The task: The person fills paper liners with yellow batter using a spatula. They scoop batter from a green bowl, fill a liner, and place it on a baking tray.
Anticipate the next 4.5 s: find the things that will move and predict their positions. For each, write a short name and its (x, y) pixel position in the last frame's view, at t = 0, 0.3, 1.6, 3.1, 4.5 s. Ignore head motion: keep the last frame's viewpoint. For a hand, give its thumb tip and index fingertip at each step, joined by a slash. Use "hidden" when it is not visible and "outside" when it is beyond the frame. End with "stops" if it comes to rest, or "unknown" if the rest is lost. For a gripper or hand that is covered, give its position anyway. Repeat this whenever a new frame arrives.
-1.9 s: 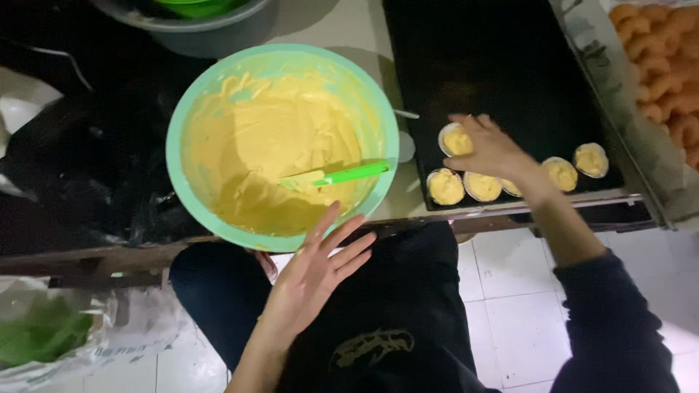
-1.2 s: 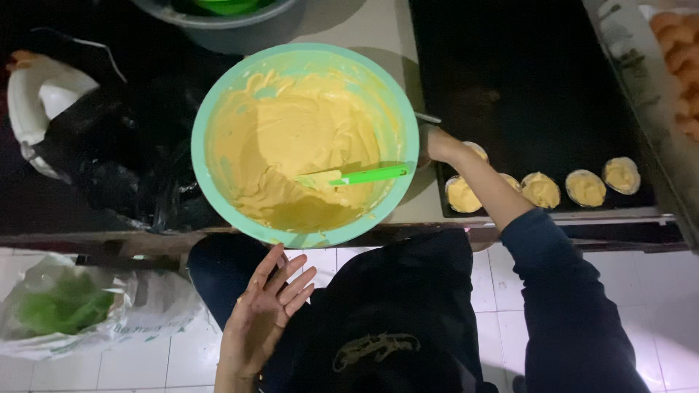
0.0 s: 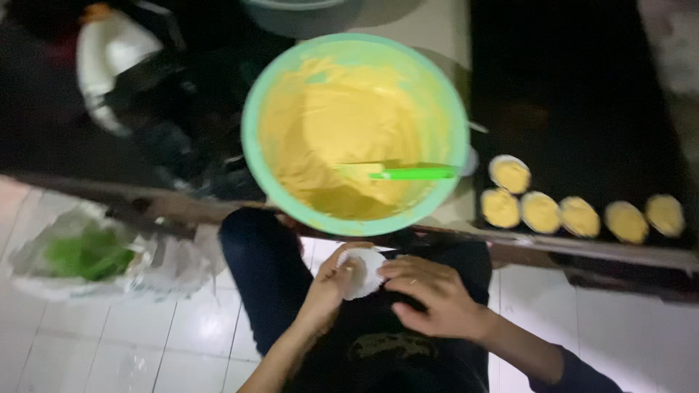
white paper liner: (360, 272) (257, 290) (146, 349) (238, 213) (318, 281)
fluted metal tin: hidden hidden hidden (449, 305) (405, 250)
left hand: (355, 263)/(370, 251) (248, 283)/(266, 266) (138, 343)/(152, 323) (238, 229)/(232, 224) (319, 271)/(321, 255)
right hand: (394, 303)/(387, 288) (331, 215)/(317, 199) (228, 147)/(207, 128) (463, 297)/(446, 290) (420, 246)/(425, 240)

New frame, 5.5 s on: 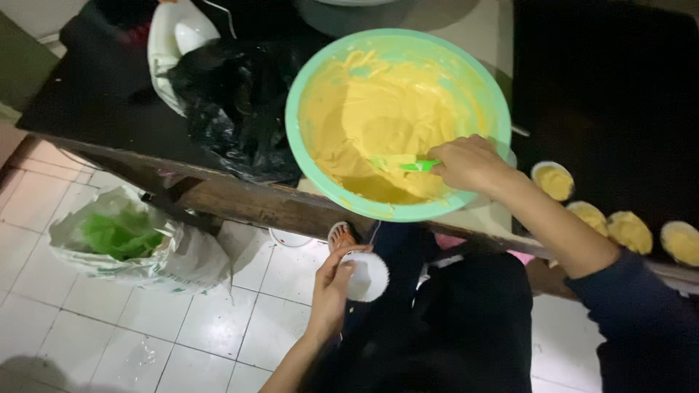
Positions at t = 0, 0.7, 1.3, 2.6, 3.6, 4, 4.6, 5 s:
green spatula: (422, 166) (392, 166) (441, 107) (388, 163) (443, 121) (423, 134) (433, 168) (436, 150)
white paper liner: (364, 276) (312, 245) (375, 124) (335, 114) (370, 116) (359, 121) (354, 115) (393, 135)
fluted metal tin: (366, 279) (315, 248) (375, 129) (334, 119) (369, 120) (358, 124) (353, 119) (392, 138)
left hand: (352, 263)/(363, 249) (304, 240)/(307, 224) (357, 124)/(361, 109) (306, 107)/(320, 93) (349, 108)/(363, 98) (347, 113)/(358, 103) (323, 109)/(351, 102) (364, 116)/(389, 121)
right hand: (439, 166)/(428, 160) (412, 163)/(411, 175) (463, 123)/(463, 109) (409, 156)/(404, 158) (464, 131)/(459, 116) (472, 147)/(449, 140) (448, 164)/(452, 169) (405, 170)/(398, 99)

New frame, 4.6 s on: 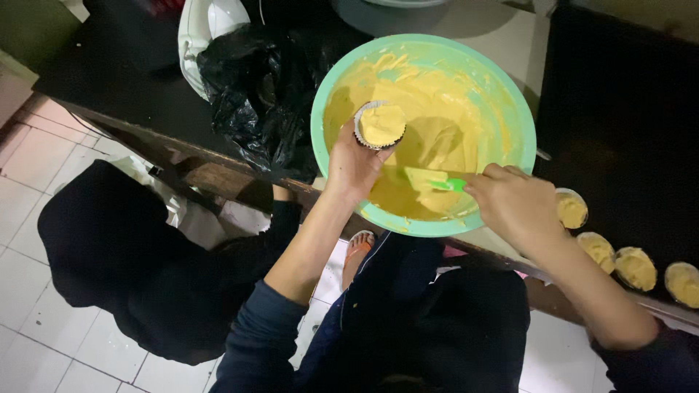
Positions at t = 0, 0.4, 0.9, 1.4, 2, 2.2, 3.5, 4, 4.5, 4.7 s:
green spatula: (451, 184) (457, 167) stops
white paper liner: (380, 123) (417, 147) (479, 181) (624, 197) (609, 209) stops
fluted metal tin: (379, 128) (415, 151) (475, 182) (623, 198) (608, 211) stops
stack of white paper liners: (521, 183) (521, 183) (521, 183) (521, 183) hidden hidden (508, 190) (498, 233) hidden hidden
left hand: (351, 114)/(378, 109) (391, 126)/(414, 133) (444, 139)/(468, 148) (391, 125)/(409, 113) (408, 207)/(447, 200) (415, 299)/(453, 299) (378, 237)/(378, 231) (438, 267)/(446, 257) (432, 248)/(435, 221) (434, 249)/(437, 221)
right hand: (470, 186)/(472, 190) (428, 189)/(431, 118) (471, 216)/(471, 148) (601, 217)/(633, 186) (483, 200)/(499, 194) (482, 188)/(493, 184) (471, 208)/(491, 195) (494, 256)/(488, 244) (460, 238)/(465, 213) (462, 232)/(461, 214)

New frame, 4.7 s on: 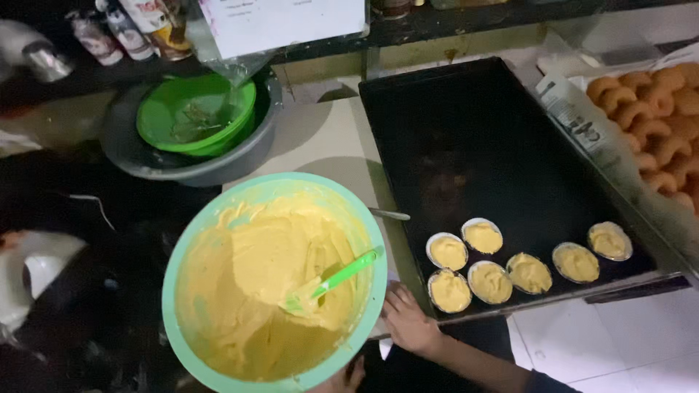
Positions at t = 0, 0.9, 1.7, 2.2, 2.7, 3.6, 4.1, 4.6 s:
white paper liner: hidden hidden hidden hidden hidden (243, 381) (321, 344) outside
stack of white paper liners: hidden (388, 276) (391, 260) (397, 252) (403, 243) (391, 251) stops
right hand: (385, 313)/(377, 295) (385, 306)/(371, 289) (383, 302)/(376, 276) (394, 274)/(405, 279) (399, 269)/(401, 260) (396, 171)/(394, 180) (329, 333)/(303, 297) (303, 309)/(282, 284)

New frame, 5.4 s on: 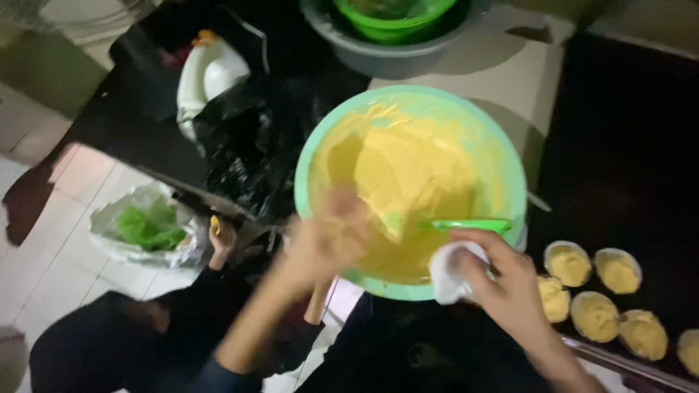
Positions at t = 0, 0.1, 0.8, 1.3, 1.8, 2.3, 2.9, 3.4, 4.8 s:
green spatula: (442, 225) (442, 225) (442, 225) (442, 225) (442, 225) (442, 225) (442, 225) (426, 222) (477, 186)
white paper liner: (455, 272) (513, 300) (561, 325) (546, 311) (502, 266) (501, 257) (424, 241) (340, 189) (406, 186)
fluted metal tin: hidden hidden hidden (247, 132) (463, 276) (465, 261) (419, 242) (341, 191) (406, 188)
left hand: (355, 235)/(353, 202) (273, 158)/(272, 153) (244, 141)/(243, 129) (256, 144)/(231, 124) (461, 251)/(454, 248) (462, 241)/(454, 229) (414, 223)/(424, 215) (335, 192)/(330, 178) (390, 188)/(401, 164)
right hand: (464, 258)/(452, 240) (521, 285)/(505, 273) (562, 309)/(548, 307) (551, 297)/(535, 290) (511, 253)/(512, 250) (506, 234)/(484, 223) (425, 219)/(428, 218) (448, 219)/(444, 216) (510, 200)/(509, 183)

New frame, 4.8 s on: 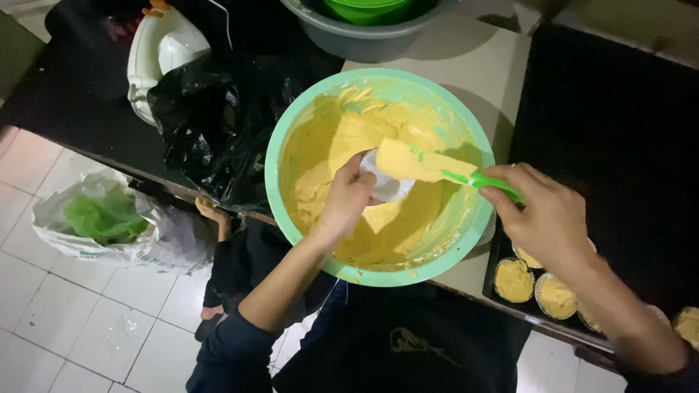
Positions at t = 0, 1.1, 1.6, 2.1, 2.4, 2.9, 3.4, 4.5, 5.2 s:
green spatula: (457, 176) (412, 245) (464, 204) (455, 209) (462, 198) (450, 208) stops
white paper liner: (386, 176) (330, 154) (388, 191) (381, 183) (347, 162) (310, 149) (304, 119) (329, 134) (383, 175)
fluted metal tin: (386, 178) (330, 157) (387, 193) (380, 185) (347, 165) (310, 151) (303, 121) (329, 136) (382, 177)
left hand: (370, 177)/(381, 153) (304, 144)/(330, 141) (370, 175)/(394, 170) (365, 173)/(385, 164) (329, 155)/(347, 142) (277, 145)/(308, 133) (275, 112)/(304, 96) (350, 162)/(327, 123) (357, 163)/(385, 159)
right hand: (488, 190)/(487, 173) (443, 233)/(432, 235) (493, 222)/(489, 205) (521, 224)/(492, 218) (498, 210)/(481, 196) (455, 249)/(443, 235) (326, 334)/(302, 305) (294, 249)/(295, 245) (471, 253)/(495, 199)

